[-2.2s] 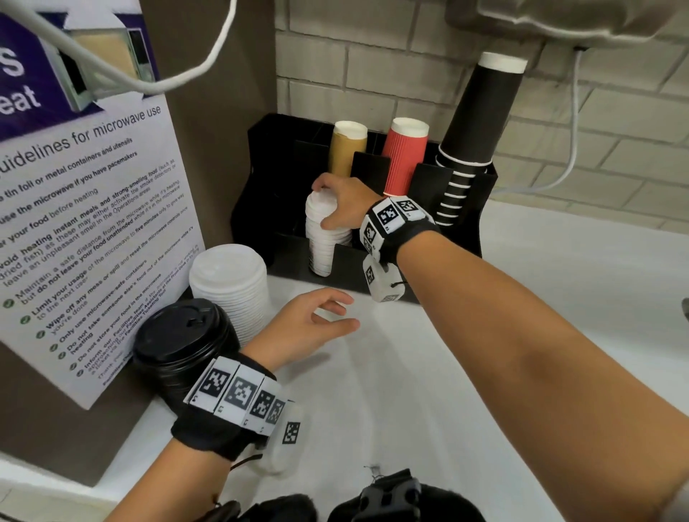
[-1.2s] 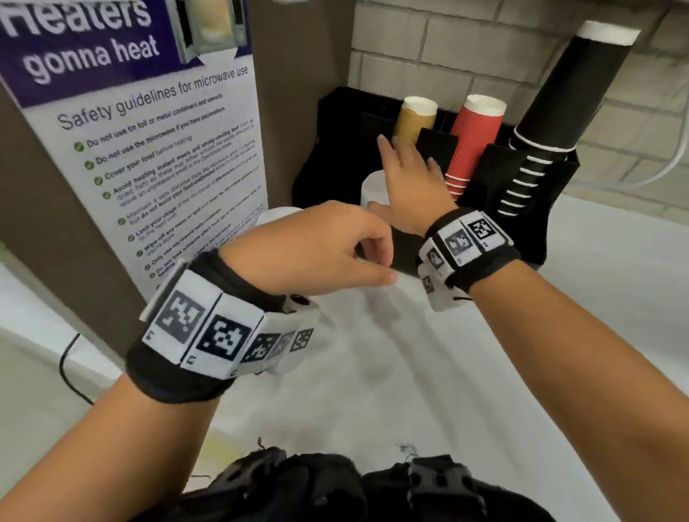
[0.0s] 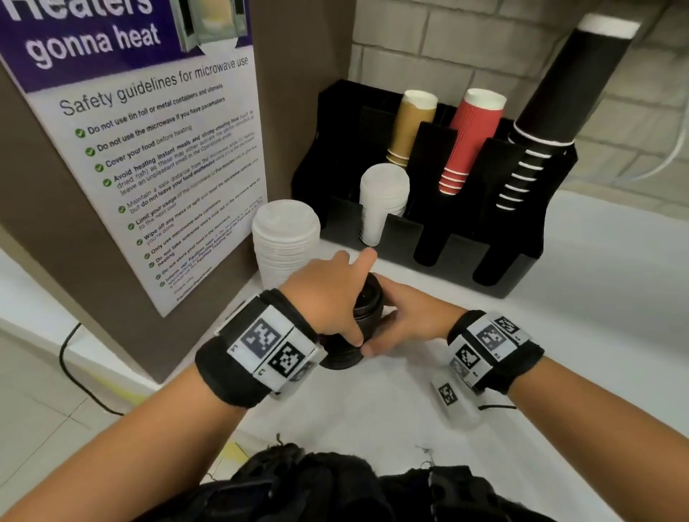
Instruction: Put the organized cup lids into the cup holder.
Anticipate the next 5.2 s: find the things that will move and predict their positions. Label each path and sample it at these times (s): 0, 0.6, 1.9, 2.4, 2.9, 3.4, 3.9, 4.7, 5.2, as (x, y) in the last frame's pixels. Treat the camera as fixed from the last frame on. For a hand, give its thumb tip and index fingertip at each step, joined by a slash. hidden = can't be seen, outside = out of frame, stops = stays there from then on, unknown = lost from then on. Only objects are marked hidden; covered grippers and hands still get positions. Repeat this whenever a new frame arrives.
stack of black lids: (356, 320) (366, 270) (369, 263) stops
small bunch of black lids: hidden hidden (392, 176) (413, 184) (411, 179) (443, 191) hidden hidden hidden
small bunch of black lids: hidden hidden hidden hidden hidden hidden hidden (364, 237) (373, 226)
left hand: (357, 344)/(365, 271) (381, 256)/(384, 195) (412, 215)/(376, 145) (427, 229)/(403, 143) (432, 226)/(397, 140) (390, 199)/(380, 160) (382, 207)/(380, 177) (353, 192)/(355, 170) (355, 192)/(353, 168)
right hand: (362, 352)/(346, 291) (379, 288)/(389, 228) (393, 197)/(383, 146) (419, 208)/(407, 150) (413, 204)/(408, 147) (431, 218)/(454, 174) (427, 262)/(426, 236) (362, 278)/(349, 217) (370, 251)/(359, 197)

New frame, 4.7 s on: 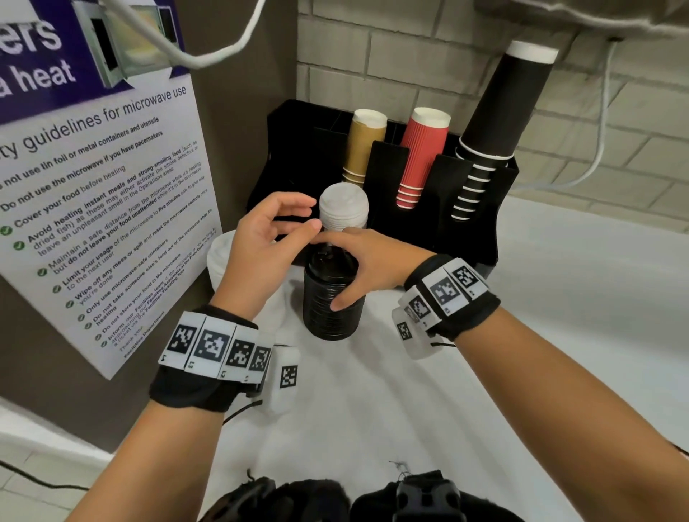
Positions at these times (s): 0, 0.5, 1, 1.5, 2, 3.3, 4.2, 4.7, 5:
small bunch of black lids: (329, 262) (337, 250) (355, 217) (355, 215) (355, 214) hidden hidden hidden hidden
small bunch of black lids: hidden hidden hidden hidden hidden hidden (332, 272) (335, 258) (351, 218)
left hand: (315, 221)/(315, 199) (316, 221)/(313, 197) (374, 255)/(338, 176) (376, 258)/(346, 174) (377, 257)/(346, 172) (323, 223)/(322, 195) (306, 216)/(301, 192) (308, 216)/(304, 191) (364, 258)/(328, 176)
right hand: (332, 305)/(312, 241) (337, 277)/(321, 221) (360, 231)/(354, 178) (360, 236)/(354, 181) (358, 236)/(358, 183) (393, 275)/(387, 233) (328, 302)/(317, 251) (328, 287)/(320, 237) (343, 232)/(339, 185)

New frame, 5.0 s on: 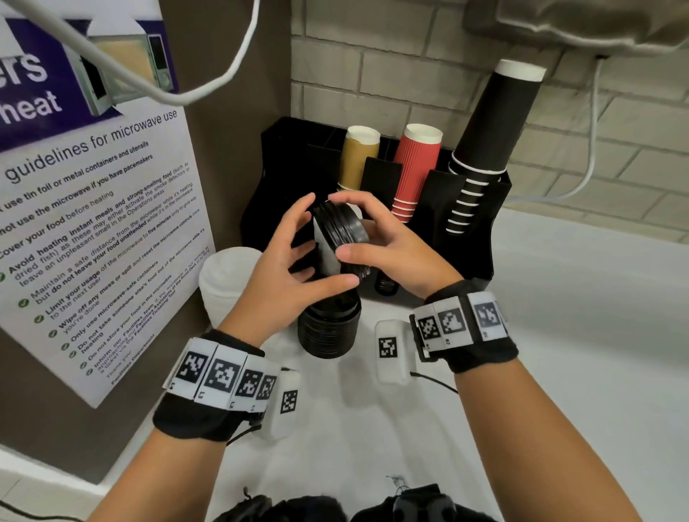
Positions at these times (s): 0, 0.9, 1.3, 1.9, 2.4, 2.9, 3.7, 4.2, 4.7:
small bunch of black lids: (342, 237) (363, 255) (363, 258) (387, 243) hidden hidden hidden hidden hidden
small bunch of black lids: hidden hidden hidden hidden hidden (322, 299) (351, 247) (360, 257) (385, 217)
left hand: (356, 278)/(319, 195) (373, 303)/(352, 213) (373, 303)/(348, 213) (310, 250)/(307, 219) (309, 254)/(310, 223) (309, 249)/(309, 219) (358, 292)/(326, 212) (376, 303)/(346, 217) (344, 273)/(313, 208)
right hand: (335, 251)/(331, 203) (366, 274)/(367, 212) (359, 278)/(362, 223) (390, 271)/(383, 228) (389, 287)/(384, 253) (314, 326)/(298, 280) (346, 263)/(344, 213) (365, 273)/(360, 219) (371, 235)/(385, 190)

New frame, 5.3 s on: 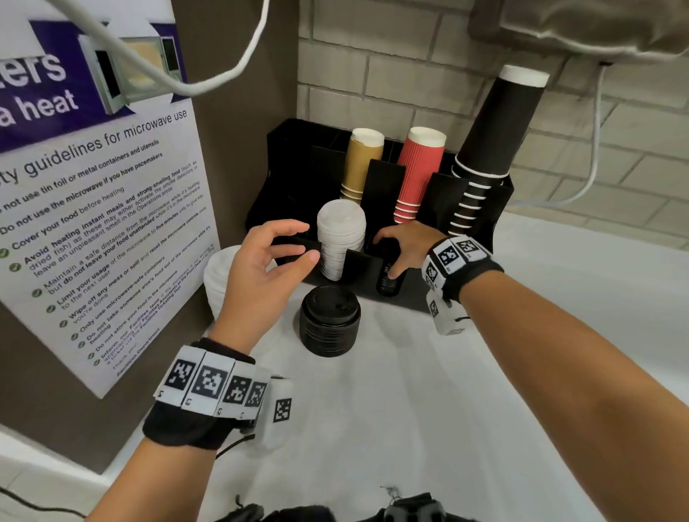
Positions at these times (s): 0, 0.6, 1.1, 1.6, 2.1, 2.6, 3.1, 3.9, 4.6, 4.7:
small bunch of black lids: hidden hidden (320, 309) (336, 273) (358, 261) (367, 253) (393, 238) hidden hidden hidden
left hand: (313, 253)/(306, 226) (307, 251)/(305, 228) (305, 256)/(304, 235) (314, 252)/(307, 227) (367, 303)/(346, 220) (362, 293)/(337, 214) (301, 240)/(283, 196) (308, 247)/(291, 205) (319, 256)/(319, 228) (320, 259)/(319, 232)
right hand: (391, 277)/(375, 242) (391, 279)/(389, 245) (312, 344)/(304, 288) (318, 304)/(317, 253) (360, 272)/(358, 224) (358, 267)/(369, 221) (391, 261)/(381, 222) (384, 275)/(385, 249) (318, 345)/(305, 292) (319, 346)/(306, 293)

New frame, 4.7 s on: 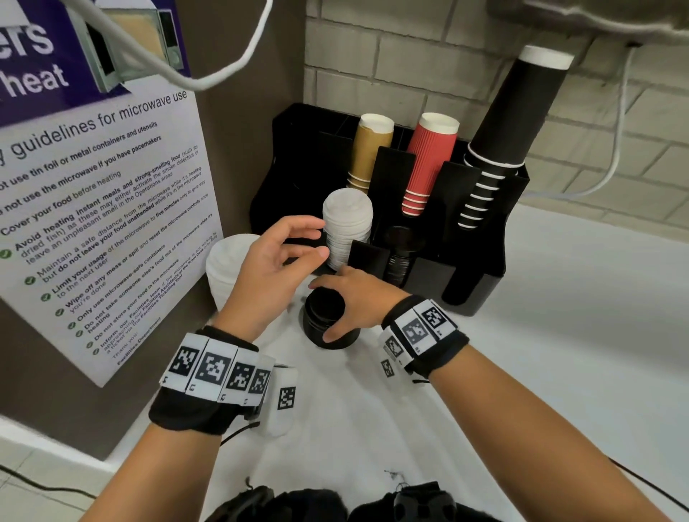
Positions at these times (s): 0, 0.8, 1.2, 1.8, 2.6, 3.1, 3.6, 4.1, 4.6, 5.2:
small bunch of black lids: (325, 305) (361, 262) (362, 259) (404, 215) (401, 234) hidden hidden hidden hidden hidden
small bunch of black lids: hidden hidden hidden hidden hidden hidden (326, 306) (335, 290) (369, 260) (399, 231)
left hand: (324, 250)/(324, 222) (374, 303)/(355, 217) (373, 305)/(357, 215) (362, 271)/(344, 209) (329, 252)/(331, 220) (331, 252)/(336, 222) (326, 253)/(330, 223) (326, 255)/(328, 224) (380, 305)/(362, 220) (361, 282)/(340, 215)
right hand: (323, 339)/(310, 284) (358, 277)/(359, 223) (362, 279)/(364, 223) (387, 231)/(401, 180) (398, 262)/(394, 212) (398, 265)/(399, 219) (326, 329)/(316, 281) (330, 322)/(320, 270) (366, 279)/(366, 226) (384, 248)/(400, 202)

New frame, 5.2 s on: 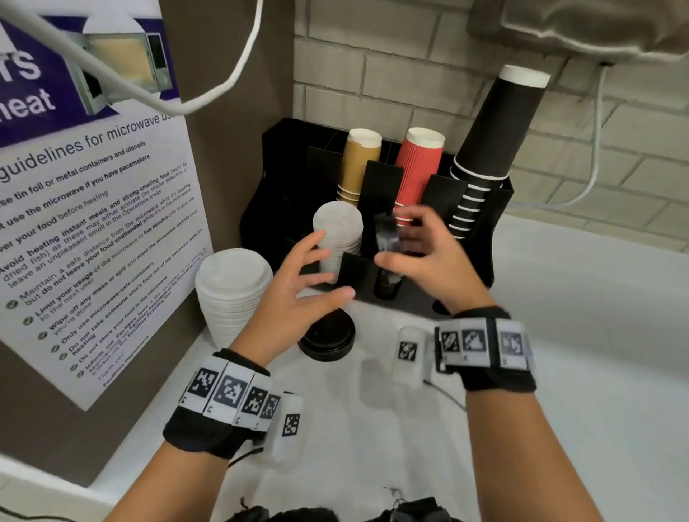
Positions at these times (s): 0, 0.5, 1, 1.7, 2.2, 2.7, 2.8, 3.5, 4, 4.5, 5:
stack of black lids: (327, 336) (327, 336) (327, 336) (311, 341) (344, 291) (362, 284) (363, 284) (408, 218) (393, 232) hidden hidden
small bunch of black lids: (388, 245) (393, 230) (394, 234) (396, 241) (396, 241) (396, 241) (396, 241) hidden hidden hidden hidden
left hand: (352, 296)/(330, 229) (327, 272)/(320, 237) (326, 276)/(324, 246) (326, 278)/(327, 252) (366, 330)/(346, 244) (377, 332)/(363, 245) (378, 338)/(362, 242) (347, 306)/(338, 262) (339, 303)/(337, 275) (349, 300)/(349, 273) (336, 254)/(344, 236)
right hand: (374, 261)/(388, 216) (394, 258)/(381, 219) (381, 274)/(383, 227) (309, 369)/(294, 312) (335, 304)/(336, 252) (356, 304)/(359, 249) (359, 305)/(359, 248) (390, 237)/(410, 186) (394, 254)/(384, 215) (383, 269)/(384, 224) (375, 266)/(378, 200)

